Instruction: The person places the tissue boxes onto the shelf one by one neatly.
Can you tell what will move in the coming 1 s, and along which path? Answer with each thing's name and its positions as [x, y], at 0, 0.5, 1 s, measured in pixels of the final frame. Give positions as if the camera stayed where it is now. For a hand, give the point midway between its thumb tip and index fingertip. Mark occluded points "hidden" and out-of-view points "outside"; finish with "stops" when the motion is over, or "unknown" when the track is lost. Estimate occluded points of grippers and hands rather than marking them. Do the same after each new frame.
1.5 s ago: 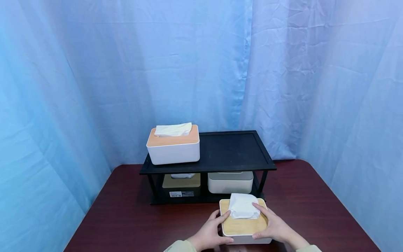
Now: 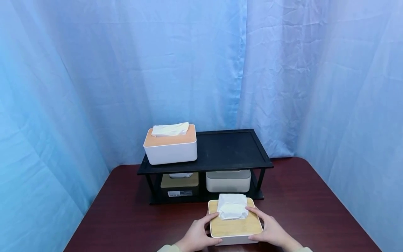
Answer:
white tissue box with bamboo lid: [234, 220] [234, 216] [238, 192]
left hand: [225, 224] [223, 219] [223, 199]
right hand: [249, 218] [249, 215] [255, 196]

